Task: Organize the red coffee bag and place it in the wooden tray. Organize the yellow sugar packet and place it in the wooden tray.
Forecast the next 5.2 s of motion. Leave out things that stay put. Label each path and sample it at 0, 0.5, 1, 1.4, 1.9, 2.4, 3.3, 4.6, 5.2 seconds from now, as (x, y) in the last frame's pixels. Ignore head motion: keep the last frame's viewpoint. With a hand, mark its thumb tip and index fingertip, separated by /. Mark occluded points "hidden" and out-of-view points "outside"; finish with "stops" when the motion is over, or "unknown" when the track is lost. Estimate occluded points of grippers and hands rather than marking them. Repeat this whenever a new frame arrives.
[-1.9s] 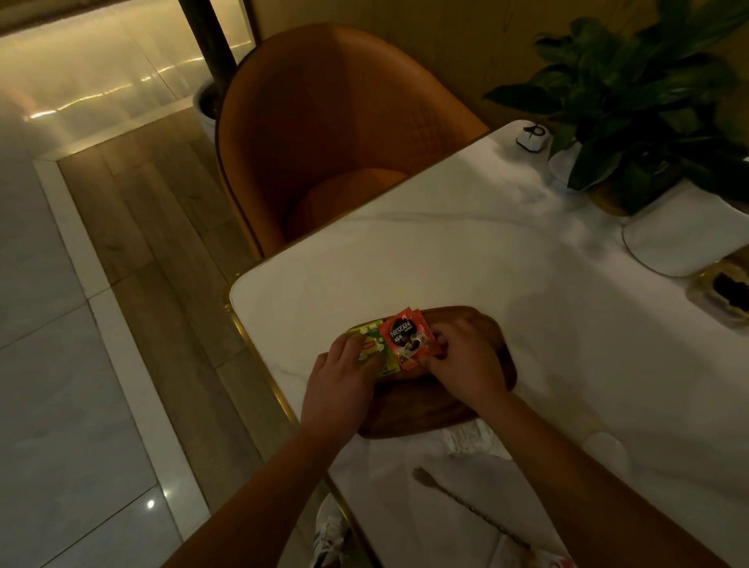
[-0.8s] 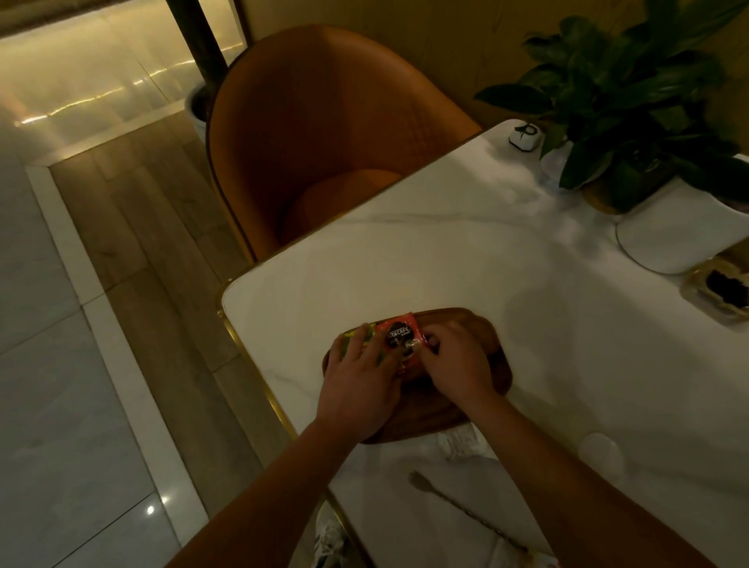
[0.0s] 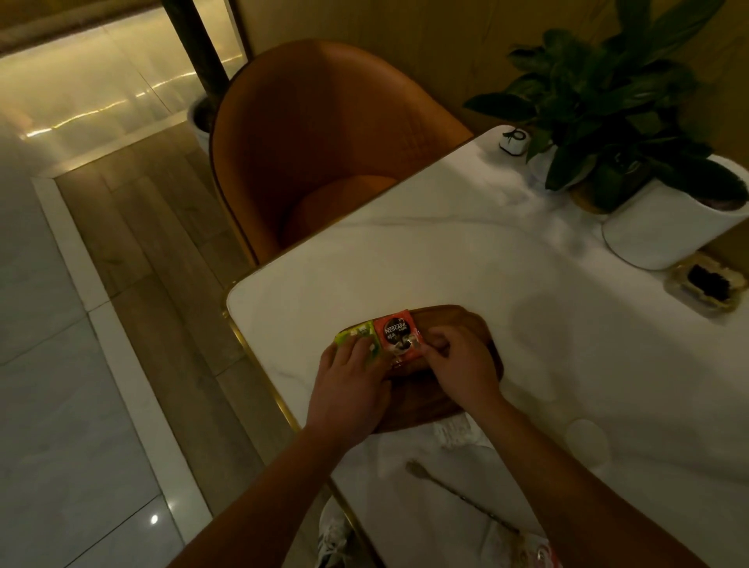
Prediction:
red and yellow Coffee-mate packet: hidden outside outside outside outside (485, 553) (489, 544) (495, 526) (442, 486)
red and yellow Coffee-mate packet: hidden hidden (529, 563) (531, 562) outside (549, 564) (545, 561) (501, 526) hidden
red and yellow Coffee-mate packet: hidden (509, 425) (509, 425) (509, 425) (509, 425) (509, 425) (509, 425) (509, 425) (504, 440)
left hand: (385, 384)/(383, 358) (401, 483)/(402, 452) (467, 454)/(469, 429) (476, 478)/(475, 454) outside (492, 564)/(483, 549) (481, 529)/(489, 511) (484, 516)/(495, 510) (425, 485)/(433, 486)
right hand: (422, 344)/(429, 334) (466, 455)/(467, 434) outside/(524, 559) outside/(537, 546) outside (563, 566)/(564, 567) (555, 543)/(556, 540) (514, 531)/(513, 528) (503, 441)/(488, 427)

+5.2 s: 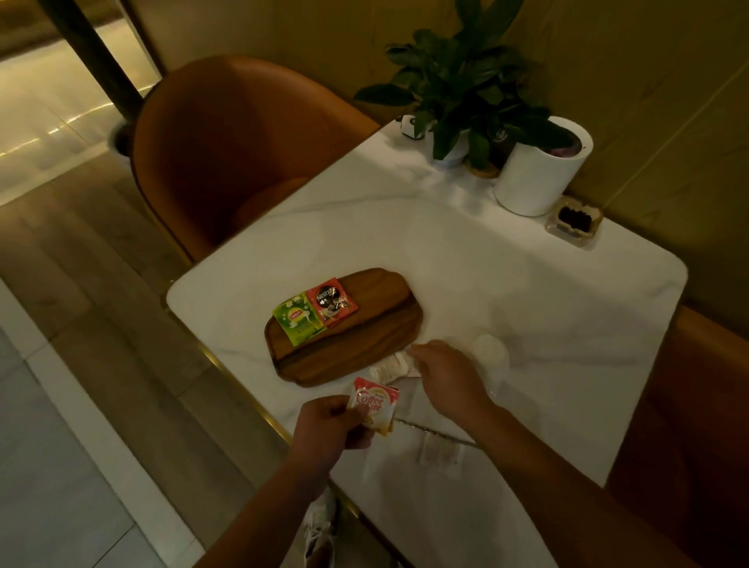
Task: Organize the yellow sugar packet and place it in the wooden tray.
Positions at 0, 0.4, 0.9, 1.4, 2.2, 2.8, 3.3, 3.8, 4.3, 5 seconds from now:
red and yellow Coffee-mate packet: (373, 405) (353, 402) (353, 400) (381, 389) hidden hidden hidden hidden hidden hidden
red and yellow Coffee-mate packet: (435, 374) (433, 382) (430, 393) (428, 374) (398, 395) (386, 397) (401, 400) (386, 409) (369, 364) (367, 336)
left hand: (360, 409)/(367, 409) (343, 405)/(350, 405) (342, 405)/(350, 403) (373, 396)/(382, 395) (371, 400)/(395, 401) (364, 397)/(381, 390) (390, 398)/(397, 392) (375, 410)/(379, 406) (348, 365)/(351, 352) (351, 340)/(355, 336)
right hand: (421, 363)/(411, 357) (428, 352)/(420, 334) (427, 384)/(436, 367) (431, 370)/(435, 372) (393, 403)/(404, 415) (406, 393)/(401, 381) (412, 401)/(405, 390) (403, 407)/(397, 392) (382, 361)/(380, 351) (379, 329)/(379, 317)

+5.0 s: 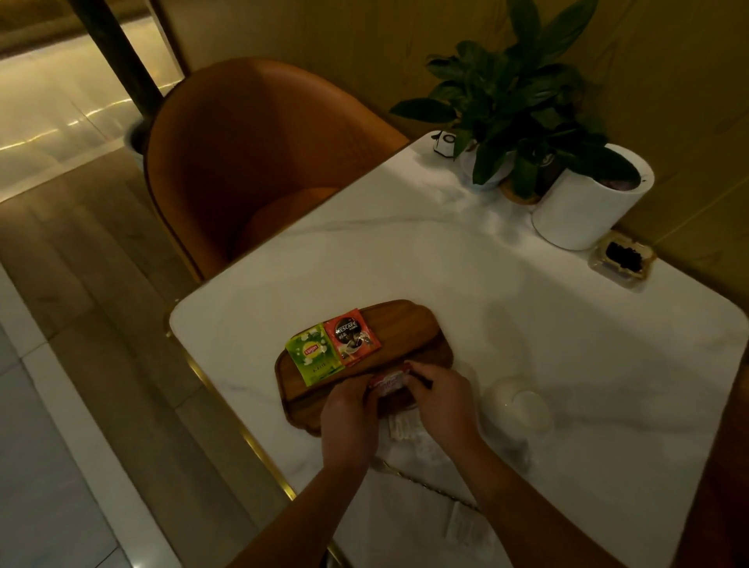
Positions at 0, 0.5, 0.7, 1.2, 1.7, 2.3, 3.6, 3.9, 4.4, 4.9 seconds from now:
red and yellow Coffee-mate packet: (391, 382) (391, 366) (395, 364) (405, 325) (394, 318) (388, 319) stops
left hand: (372, 386)/(377, 380) (375, 375)/(385, 369) (378, 374)/(389, 371) (380, 345)/(381, 334) (369, 399)/(373, 392) (362, 403)/(371, 394) (321, 381)/(317, 362) stops
right hand: (405, 374)/(404, 359) (408, 360)/(406, 354) (412, 362)/(410, 357) (419, 332)/(423, 327) (408, 314)/(407, 314) (402, 312)/(405, 310) (404, 311)/(412, 311) (405, 315)/(411, 313) (397, 313)/(405, 312) (398, 316)/(405, 314)

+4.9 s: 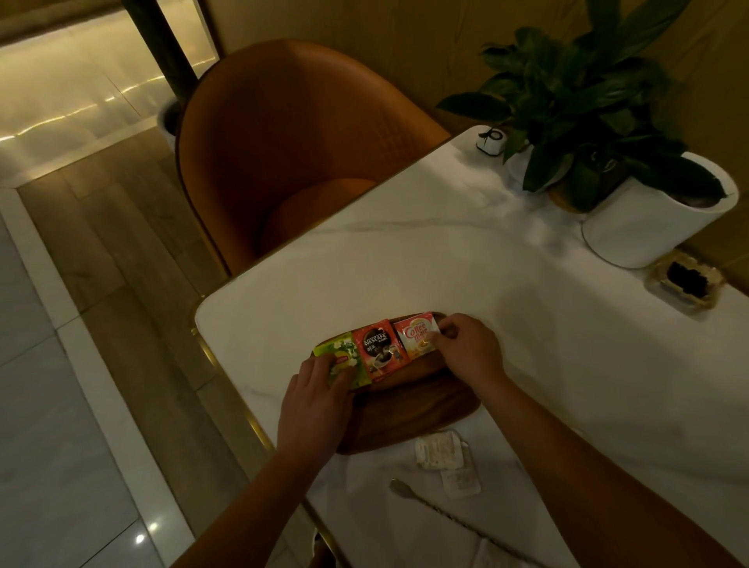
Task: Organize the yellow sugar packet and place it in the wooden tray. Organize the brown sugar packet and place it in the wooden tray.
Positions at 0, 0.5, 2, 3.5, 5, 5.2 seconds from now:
brown and white sugar packet: (439, 450) (439, 450) (449, 456) (532, 534) (544, 506) (548, 509)
brown and white sugar packet: (497, 555) (497, 555) (491, 565) (536, 540) (539, 497) (542, 499)
left hand: (346, 400)/(344, 375) (346, 397)/(343, 374) (421, 482)/(430, 477) (519, 522)/(521, 513) (520, 498)/(527, 491) (537, 507)/(530, 499)
right hand: (430, 331)/(438, 328) (430, 331)/(437, 327) outside (556, 533)/(561, 508) (574, 516)/(573, 507) (571, 513)/(569, 505)

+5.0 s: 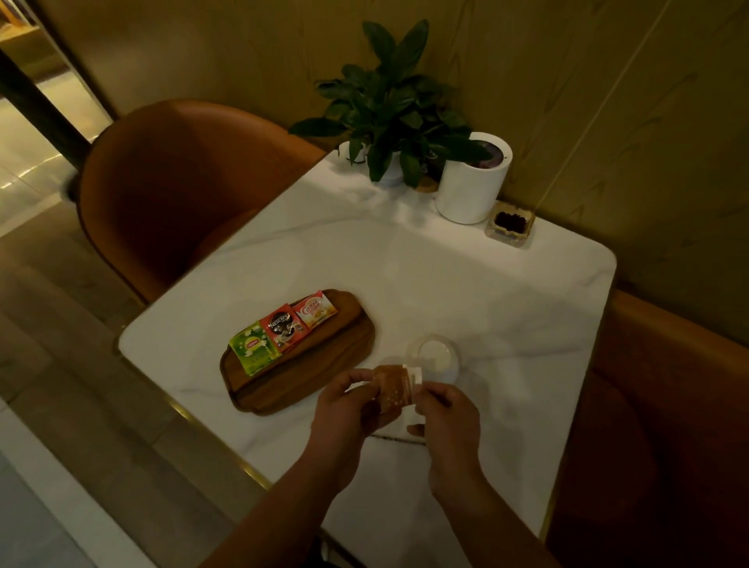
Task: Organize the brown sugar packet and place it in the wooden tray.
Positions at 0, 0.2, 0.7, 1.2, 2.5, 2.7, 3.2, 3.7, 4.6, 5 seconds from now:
brown and white sugar packet: (394, 386) (397, 387) (381, 398) (306, 395) (347, 380) hidden hidden hidden hidden hidden
brown and white sugar packet: (399, 386) (400, 387) (381, 398) (306, 395) hidden hidden hidden hidden hidden hidden
brown and white sugar packet: hidden hidden hidden (360, 399) (348, 388) (347, 387) (339, 391) (319, 380) (308, 354) (305, 352)
left hand: (375, 384)/(382, 380) (383, 384)/(384, 384) (377, 391)/(377, 385) (299, 401)/(305, 394) (330, 383)/(347, 385) (331, 384)/(347, 383) (328, 390)/(338, 385) (308, 373)/(316, 369) (292, 357)/(287, 353) (302, 358)/(287, 356)
right hand: (419, 389)/(418, 383) (418, 388)/(415, 383) (392, 382)/(396, 376) (372, 382)/(372, 369) (363, 401)/(352, 395) (374, 396)/(359, 386) (353, 378)/(357, 370) (332, 362)/(327, 357) (319, 341)/(321, 349) (317, 341)/(319, 347)

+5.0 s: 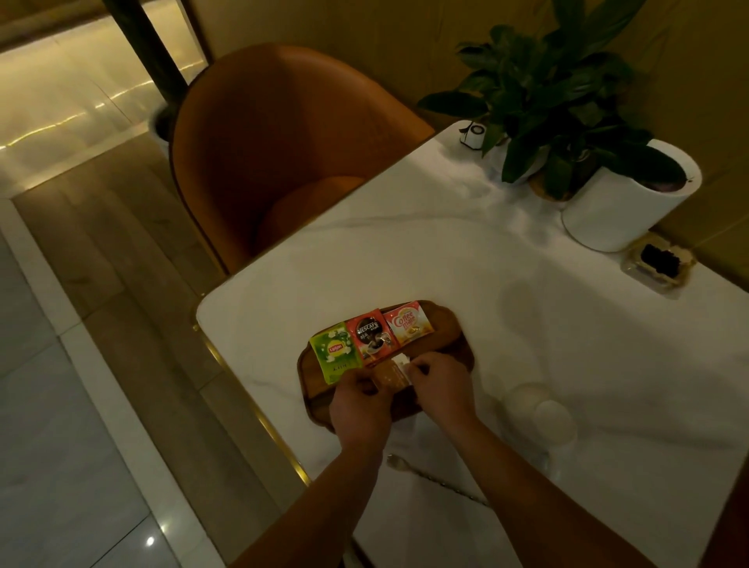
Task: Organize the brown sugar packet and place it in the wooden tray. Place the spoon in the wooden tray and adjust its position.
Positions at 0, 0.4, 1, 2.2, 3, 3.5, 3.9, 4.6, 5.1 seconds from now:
long twisted metal spoon: (465, 494) (465, 494) (465, 494) (465, 494) (465, 494) (467, 498) (455, 492) (403, 417) (391, 398)
left hand: (391, 380)/(372, 372) (388, 385)/(381, 375) (390, 389)/(379, 376) (341, 389)/(336, 361) (410, 484)/(419, 453) (399, 485)/(403, 482) (401, 485)/(397, 481) (328, 429)/(332, 425) (321, 419)/(327, 413)
right hand: (408, 362)/(408, 368) (407, 360)/(409, 365) (410, 363)/(413, 363) (426, 325)/(431, 320) (490, 488)/(487, 480) (523, 550)/(528, 544) (513, 505)/(522, 514) (477, 388)/(477, 388) (460, 371)/(462, 365)

